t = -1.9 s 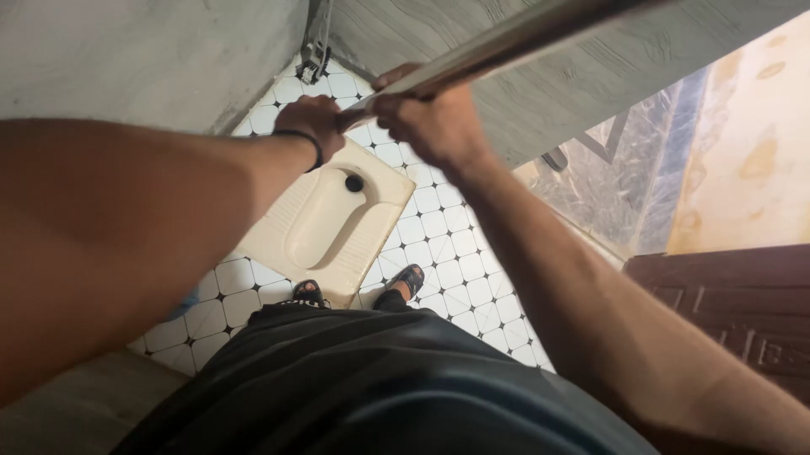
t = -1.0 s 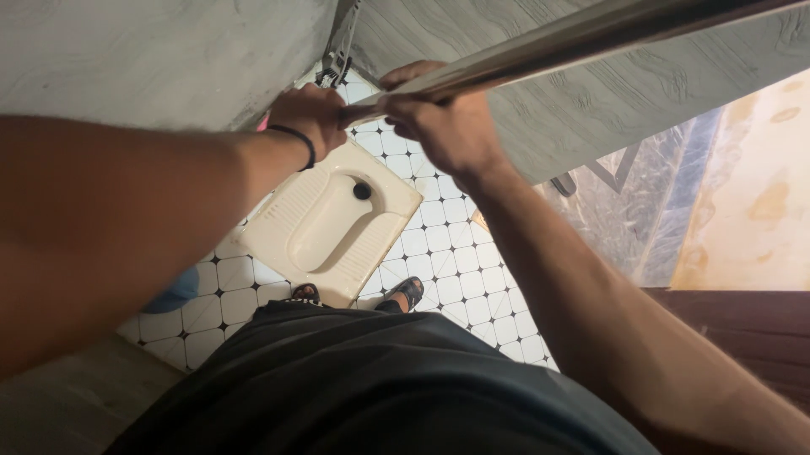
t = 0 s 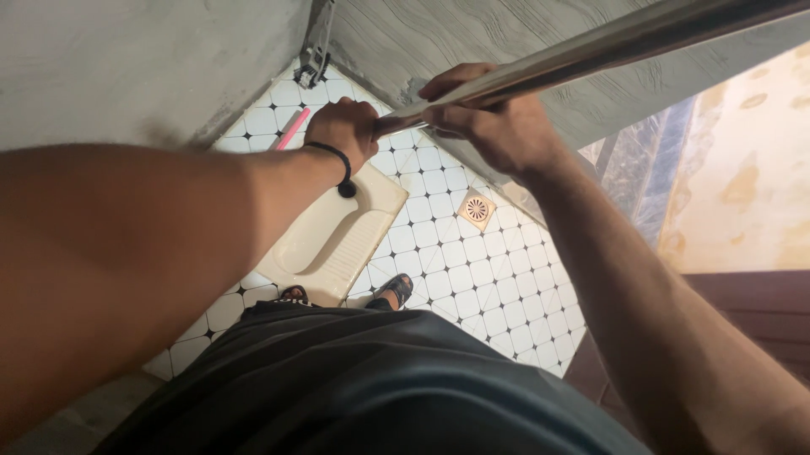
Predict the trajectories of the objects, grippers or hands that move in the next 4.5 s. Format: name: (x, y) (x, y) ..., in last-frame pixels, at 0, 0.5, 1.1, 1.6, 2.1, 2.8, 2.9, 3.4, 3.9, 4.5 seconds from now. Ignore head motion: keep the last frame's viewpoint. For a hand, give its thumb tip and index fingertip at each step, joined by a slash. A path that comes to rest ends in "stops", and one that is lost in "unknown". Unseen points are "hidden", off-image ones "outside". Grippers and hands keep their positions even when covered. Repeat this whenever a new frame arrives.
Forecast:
pink floor squeegee with steel handle: (423, 112) (394, 99) (319, 104) (302, 93) (297, 80) (278, 101) (294, 111) (402, 152) (375, 130) (409, 144)
left hand: (372, 144)/(368, 133) (347, 132)/(345, 118) (284, 122)/(269, 128) (263, 114)/(262, 110) (251, 107)/(246, 99) (228, 140)/(224, 115) (255, 156)/(236, 127) (375, 176)/(359, 146) (335, 150)/(317, 134) (357, 156)/(343, 142)
right hand: (446, 114)/(432, 98) (410, 91)/(404, 72) (306, 107)/(299, 88) (291, 97)/(285, 79) (297, 89)/(279, 73) (248, 111)/(241, 96) (227, 118)/(244, 115) (423, 140)/(409, 136) (384, 115)/(383, 117) (444, 115)/(432, 131)

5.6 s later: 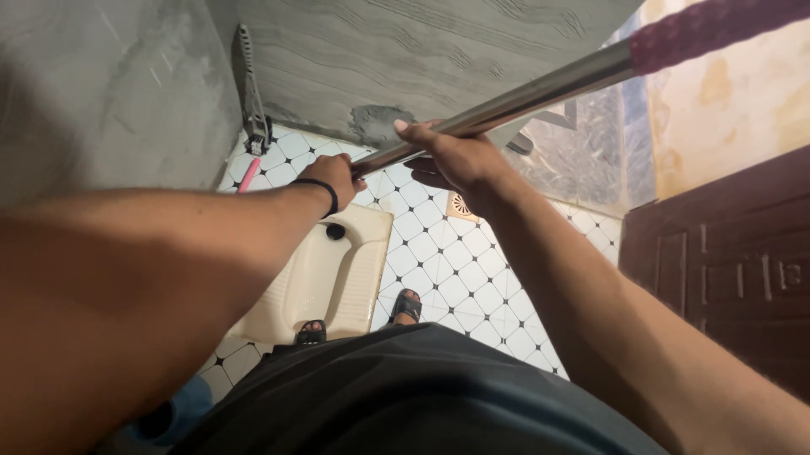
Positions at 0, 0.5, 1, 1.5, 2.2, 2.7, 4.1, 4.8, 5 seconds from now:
pink floor squeegee with steel handle: (395, 153) (433, 142) (462, 73) (379, 85) (406, 41) (340, 132) (409, 72) (524, 70) (539, 77)
left hand: (364, 184)/(349, 173) (391, 177)/(381, 164) (418, 132)/(427, 115) (398, 125)/(390, 104) (424, 98)/(407, 86) (376, 163)/(379, 144) (412, 86)/(409, 65) (512, 110)/(505, 105) (535, 108)/(515, 107)
right hand: (403, 128)/(409, 141) (450, 98)/(452, 120) (504, 54)/(496, 28) (400, 111)/(391, 82) (402, 46)/(396, 23) (355, 144)/(357, 131) (406, 82)/(412, 69) (514, 71)/(510, 59) (519, 76)/(524, 64)

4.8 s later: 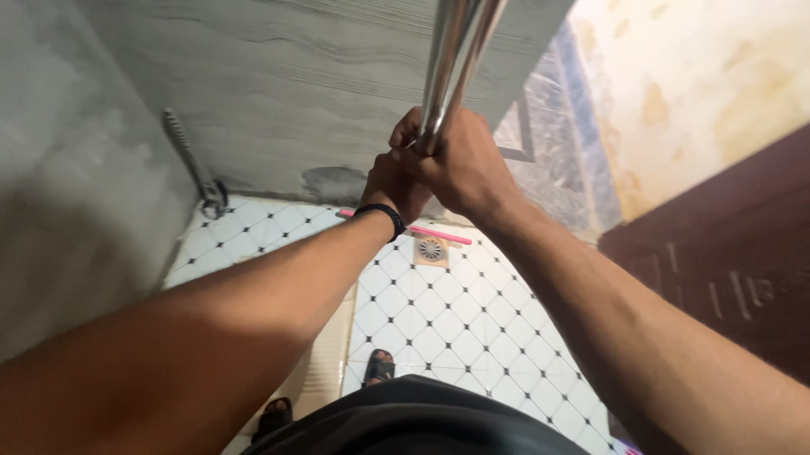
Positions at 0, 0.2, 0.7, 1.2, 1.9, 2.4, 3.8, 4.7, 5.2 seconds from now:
pink floor squeegee with steel handle: (428, 142) (443, 146) (448, 146) (470, 133) (479, 153) (493, 184) (546, 151) (524, 135) (447, 146)
left hand: (431, 171)/(425, 166) (451, 169)/(435, 168) (451, 156)/(432, 164) (466, 152)/(453, 155) (466, 176)/(455, 170) (476, 193)/(461, 193) (509, 194)/(499, 187) (519, 171)/(508, 150) (429, 154)/(419, 164)
right hand: (407, 154)/(402, 144) (414, 156)/(418, 145) (411, 159)/(414, 148) (433, 142)/(446, 132) (441, 153)/(459, 161) (450, 184)/(469, 194) (493, 138)/(507, 169) (517, 88)/(524, 127) (397, 144)/(420, 164)

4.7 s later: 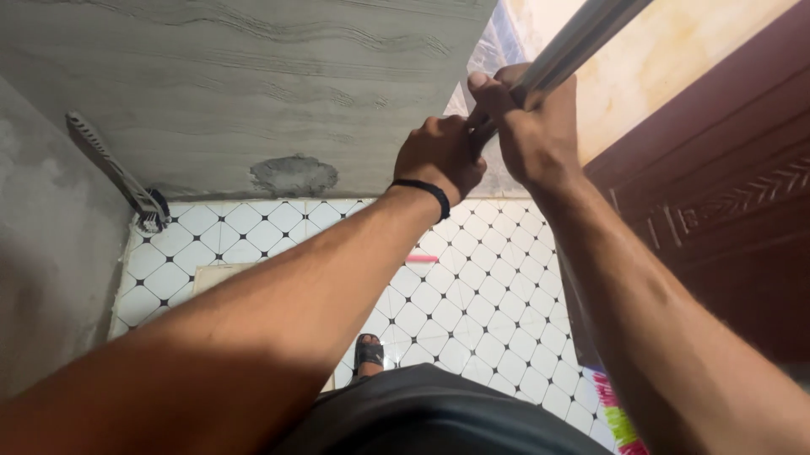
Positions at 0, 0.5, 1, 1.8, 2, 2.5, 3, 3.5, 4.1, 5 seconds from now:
pink floor squeegee with steel handle: (481, 126) (404, 145) (398, 134) (395, 146) (405, 151) (410, 161) (395, 167) (339, 138) (222, 181) (122, 271)
left hand: (478, 161)/(463, 142) (384, 155)/(373, 166) (383, 189)/(371, 180) (385, 198)/(373, 175) (393, 174)/(371, 188) (396, 184)/(382, 186) (388, 182)/(368, 179) (337, 157)/(330, 157) (257, 203)/(246, 190) (212, 261)/(200, 239)
right hand: (475, 82)/(486, 120) (359, 150)/(383, 167) (362, 130)/(382, 158) (359, 159)/(380, 177) (374, 164)/(378, 168) (375, 169)/(379, 173) (364, 168)/(363, 170) (304, 154)/(316, 156) (203, 217)/(226, 200) (137, 293)/(133, 276)

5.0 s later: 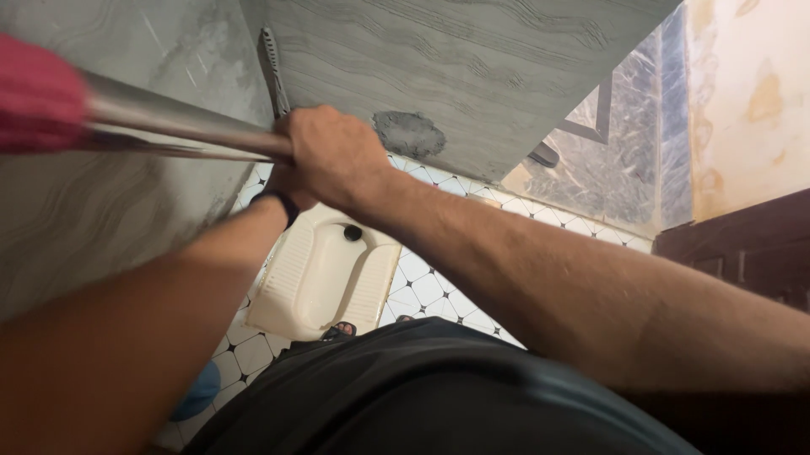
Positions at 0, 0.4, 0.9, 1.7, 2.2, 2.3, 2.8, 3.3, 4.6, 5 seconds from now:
pink floor squeegee with steel handle: (276, 148) (302, 175) (249, 200) (268, 207) (290, 156) (307, 164) (269, 175) (250, 187) (267, 136) (271, 138)
left hand: (340, 166)/(336, 143) (358, 185)/(356, 170) (321, 209)/(310, 178) (316, 203)/(306, 188) (329, 167)/(319, 153) (333, 170)/(327, 161) (311, 184)/(309, 172) (298, 187)/(292, 173) (315, 171)/(312, 157) (322, 173)/(318, 161)
right hand: (283, 167)/(284, 151) (302, 194)/(299, 170) (246, 225)/(271, 204) (271, 226)/(274, 210) (291, 178)/(295, 167) (301, 189)/(307, 175) (268, 199)/(272, 181) (254, 202)/(254, 194) (261, 162)/(268, 149) (265, 160)/(281, 148)

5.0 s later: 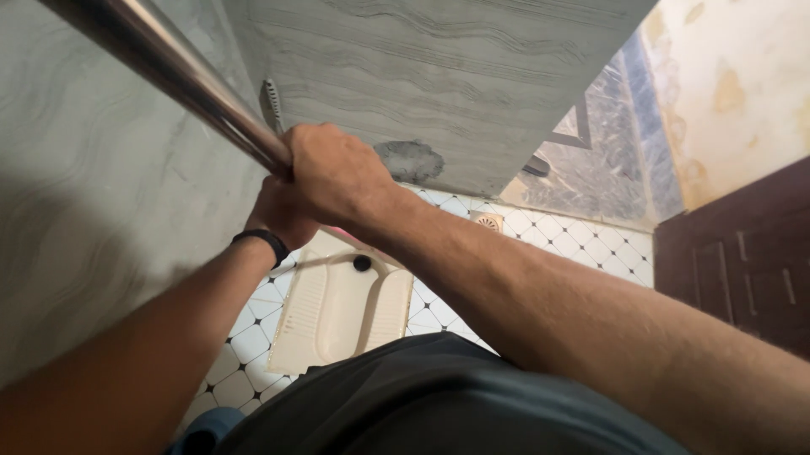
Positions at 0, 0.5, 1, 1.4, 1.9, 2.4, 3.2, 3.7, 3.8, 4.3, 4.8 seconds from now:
pink floor squeegee with steel handle: (282, 164) (384, 173) (518, 198) (518, 205) (374, 182) (277, 228) (352, 222) (291, 203) (290, 199) (340, 204) (268, 229)
left hand: (330, 194)/(325, 185) (437, 207)/(438, 192) (546, 246)/(555, 237) (539, 255)/(547, 243) (422, 222)/(423, 199) (344, 257)/(342, 228) (400, 233)/(395, 216) (362, 235)/(350, 199) (362, 220)/(350, 188) (364, 205)/(367, 197) (325, 241)/(309, 225)
right hand: (280, 179)/(293, 168) (391, 186)/(396, 183) (526, 217)/(528, 215) (523, 227)/(529, 226) (377, 201)/(385, 195) (281, 250)/(285, 237) (354, 243)/(365, 231) (289, 240)/(307, 226) (291, 226)/(301, 216) (333, 231)/(340, 215) (273, 261)/(281, 239)

